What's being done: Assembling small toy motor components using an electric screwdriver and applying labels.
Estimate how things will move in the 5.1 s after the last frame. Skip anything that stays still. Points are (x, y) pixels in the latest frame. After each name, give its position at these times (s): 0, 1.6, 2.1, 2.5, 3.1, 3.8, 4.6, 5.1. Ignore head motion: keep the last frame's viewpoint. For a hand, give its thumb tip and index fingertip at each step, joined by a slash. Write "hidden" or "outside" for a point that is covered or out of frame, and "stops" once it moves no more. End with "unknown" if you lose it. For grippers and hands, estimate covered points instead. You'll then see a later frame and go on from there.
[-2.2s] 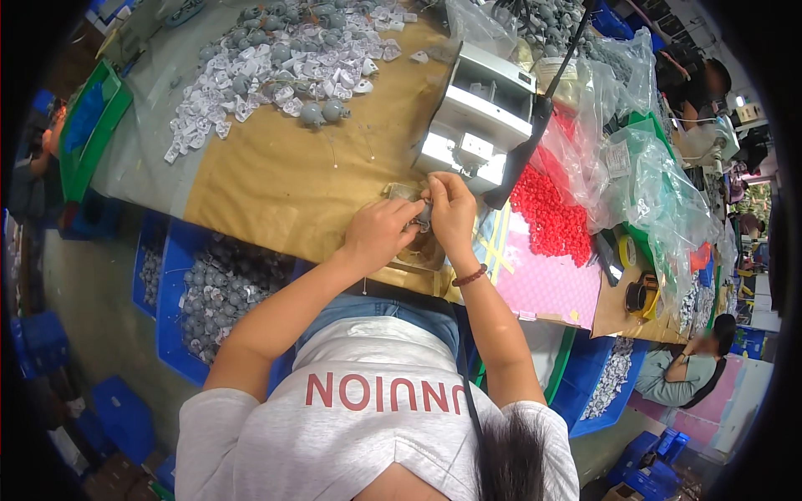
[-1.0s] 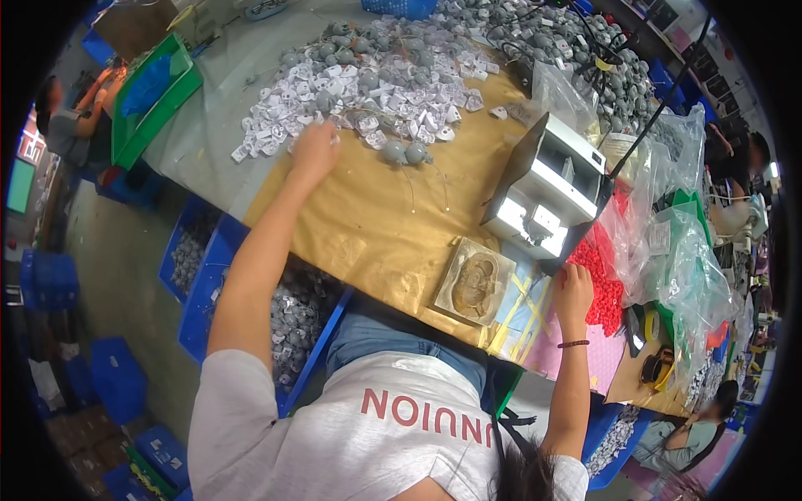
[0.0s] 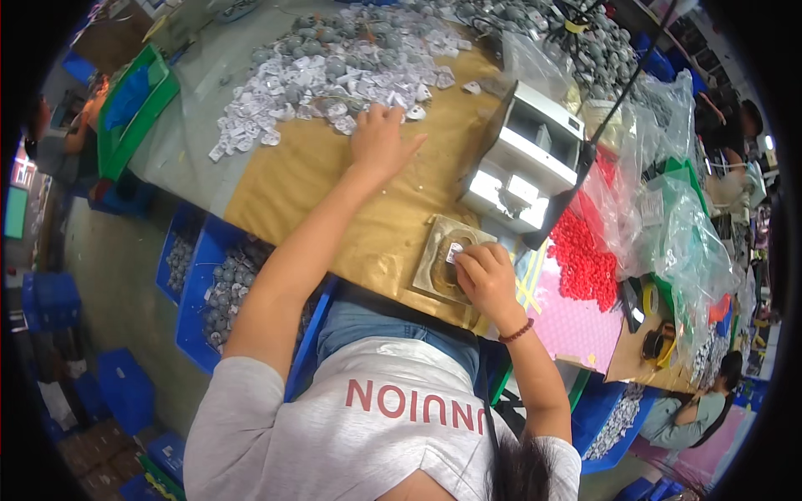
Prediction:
black electric screwdriver: (561, 198) (561, 198) (561, 198) (561, 198) (561, 198) (561, 198) (627, 228) (567, 146)
gray ball motor with string: hidden (429, 278) (427, 279) (462, 271) (509, 261) (467, 243) (463, 254) (463, 254)
left hand: (416, 138)/(401, 113) (429, 297)/(435, 265) (425, 293)/(436, 271) (435, 277)/(458, 255) (438, 274)/(459, 257) (440, 269)/(452, 256) (454, 261)/(464, 244) (455, 259)/(463, 242)
right hand: (462, 267)/(460, 258) (470, 268)/(465, 258) (467, 280)/(461, 257) (469, 281)/(459, 262) (504, 262)/(511, 252) (463, 255)/(474, 226) (583, 204)/(627, 193) (528, 146)/(543, 141)

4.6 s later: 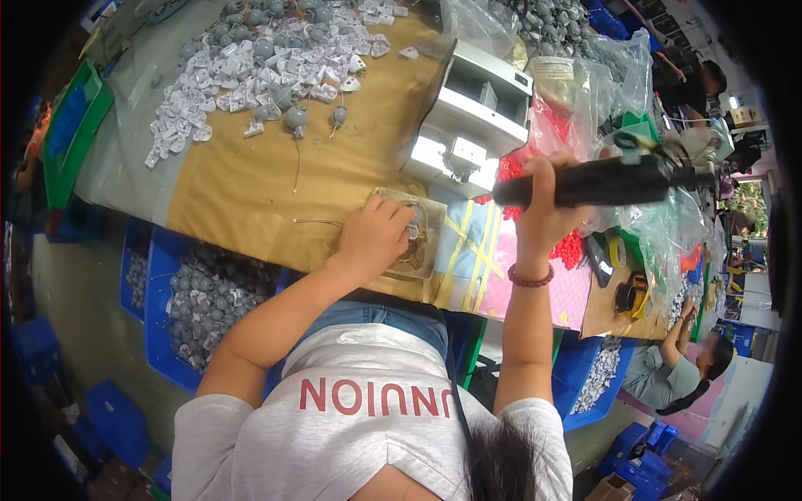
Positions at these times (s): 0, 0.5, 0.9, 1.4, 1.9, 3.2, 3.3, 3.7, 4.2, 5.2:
black electric screwdriver: (589, 183) (514, 101) (577, 121) (600, 107) (528, 95) (490, 194) (485, 182) (536, 174) (513, 160) (513, 160)
left hand: (404, 235)/(412, 215) (404, 233)/(411, 214) (403, 235)/(411, 215) (402, 235)/(410, 214) (405, 235)/(411, 216) (400, 235)/(405, 215) (400, 233)/(406, 212) (403, 235)/(407, 213) (403, 238)/(409, 220) (256, 290)/(261, 268)
right hand: (537, 160)/(585, 146) (471, 104)/(487, 98) (510, 107)/(546, 83) (536, 75)/(577, 75) (483, 91)/(503, 84) (415, 210)/(439, 180) (415, 204)/(438, 174) (521, 174)/(531, 162) (422, 191)/(417, 192) (510, 217)/(510, 210)

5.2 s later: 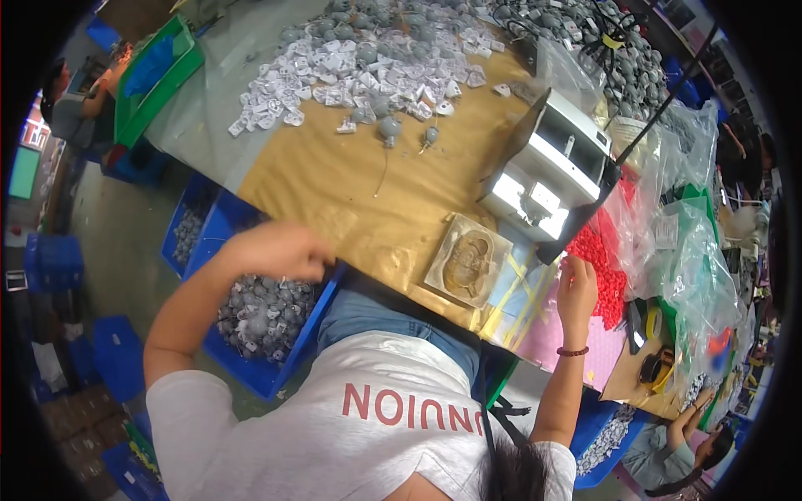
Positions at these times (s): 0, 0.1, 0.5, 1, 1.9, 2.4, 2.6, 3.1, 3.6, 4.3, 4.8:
gray ball motor with string: (388, 128) (388, 128) (388, 128) (388, 128) (377, 126) (456, 278) (440, 276) (440, 285) (479, 280) (525, 273) (524, 243)
small white plastic shell: (346, 128) (346, 128) (340, 142) (474, 260) stops
left hand: (318, 276)/(327, 258) (336, 182)/(332, 168) (348, 148)/(340, 138) (467, 266)/(479, 253) (368, 132)/(370, 105) (454, 293)/(471, 258) (442, 291)/(450, 263) (435, 294)/(453, 270) (444, 272)/(469, 248) (453, 272)/(470, 257) (449, 269)/(472, 258)
right hand: (566, 268)/(568, 262) (566, 274)/(567, 264) (565, 268)/(568, 261) (564, 260)/(567, 255) (473, 271)/(475, 259) (492, 278)/(494, 255) (486, 276)/(480, 260) (476, 281)/(474, 262) (478, 284)/(475, 269) (514, 273)/(522, 262) (517, 255)/(523, 244)

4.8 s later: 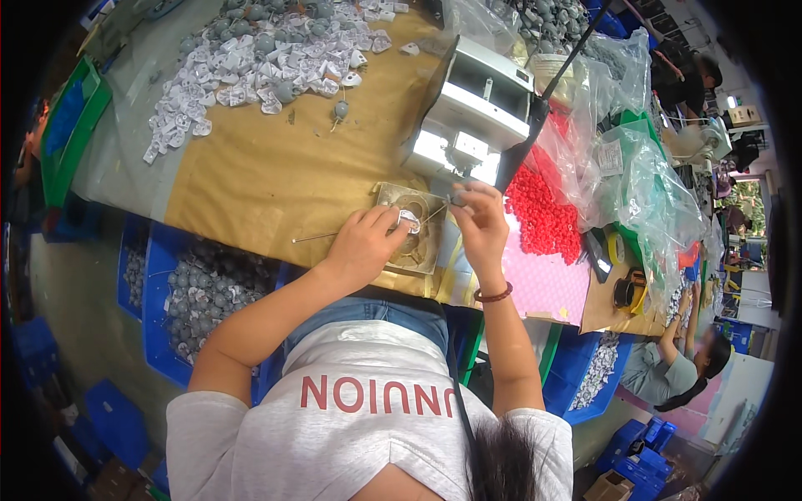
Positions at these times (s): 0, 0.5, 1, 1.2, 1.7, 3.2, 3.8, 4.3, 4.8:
black electric screwdriver: (516, 150) (516, 150) (514, 155) (526, 155) (559, 101) (503, 200) (515, 147) stops
gray ball motor with string: (459, 197) (415, 212) (415, 215) (414, 217) (416, 218) (413, 215) (416, 216) (416, 216) (285, 292)
left hand: (386, 242)/(408, 225) (388, 243)/(401, 230) (403, 228)/(410, 209) (404, 228)/(411, 209) (406, 229)/(410, 209) (404, 229)/(407, 210) (405, 232)/(414, 210) (405, 234)/(414, 210) (283, 295)/(296, 277)
right hand: (454, 211)/(457, 198) (420, 223)/(423, 197) (514, 162)/(542, 153) (511, 158)/(537, 147) (499, 93)/(514, 92) (429, 200)/(470, 158) (475, 196)/(488, 178) (432, 180)/(432, 184) (489, 211)/(488, 206)

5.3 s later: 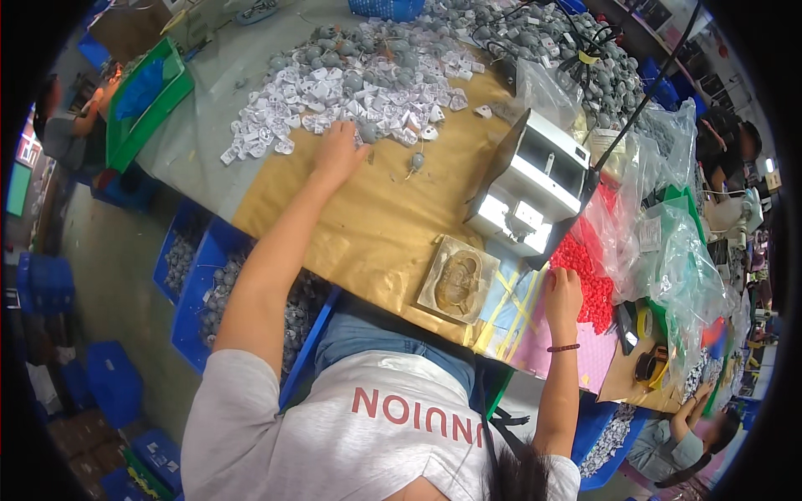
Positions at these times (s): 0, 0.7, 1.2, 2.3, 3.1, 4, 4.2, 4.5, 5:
gray ball motor with string: (416, 160) (416, 160) (416, 160) (425, 286) (436, 301) (482, 283) (492, 279) (505, 273) (474, 269)
small white plastic shell: hidden (443, 265) (461, 273) stops
tiny red plastic piece: hidden (553, 273) (527, 274) (463, 277) hidden hidden hidden hidden hidden
left hand: (361, 142)/(354, 131) (437, 267)/(437, 258) (426, 193)/(431, 172) (443, 292)/(446, 285) (443, 305)/(446, 298) (438, 293)/(449, 281) (442, 294)/(461, 277) stops
right hand: (554, 278)/(556, 275) (554, 282)/(557, 273) (462, 289)/(465, 280) (480, 295)/(478, 285) (469, 295)/(465, 276) (470, 300)/(464, 282) (483, 300)/(477, 279) (497, 281)/(501, 267) (473, 282)/(476, 259)

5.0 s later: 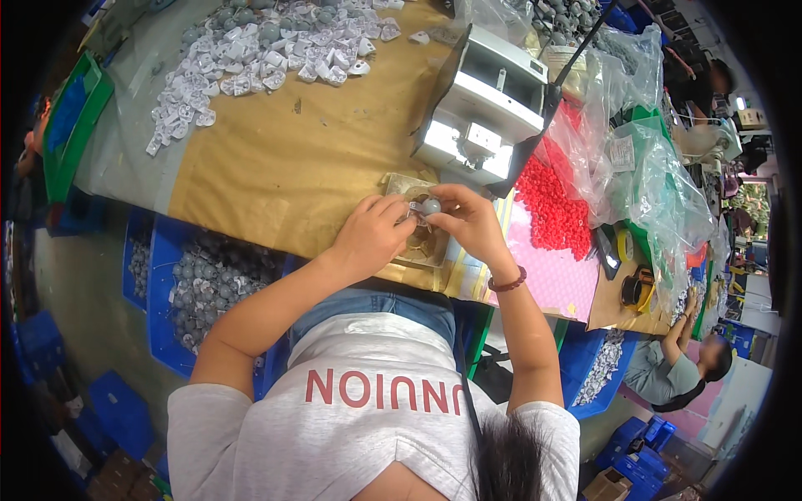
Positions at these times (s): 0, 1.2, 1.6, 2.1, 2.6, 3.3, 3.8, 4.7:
black electric screwdriver: (529, 140) (591, 114) (527, 122) (522, 158) (518, 192) (534, 150) stops
left hand: (400, 238)/(413, 222) (415, 222)/(424, 201) (414, 223)/(422, 199) (416, 221)/(419, 202) (414, 223)/(421, 203) (416, 224)/(422, 203) (413, 224)/(421, 202) (378, 92)/(390, 75)
right hand: (431, 221)/(430, 196) (536, 97)/(565, 80) (470, 130)/(500, 95) (447, 169)/(475, 142) (435, 195)/(451, 174) (519, 182)/(537, 166) (437, 171)/(434, 169) (516, 206)/(520, 204)

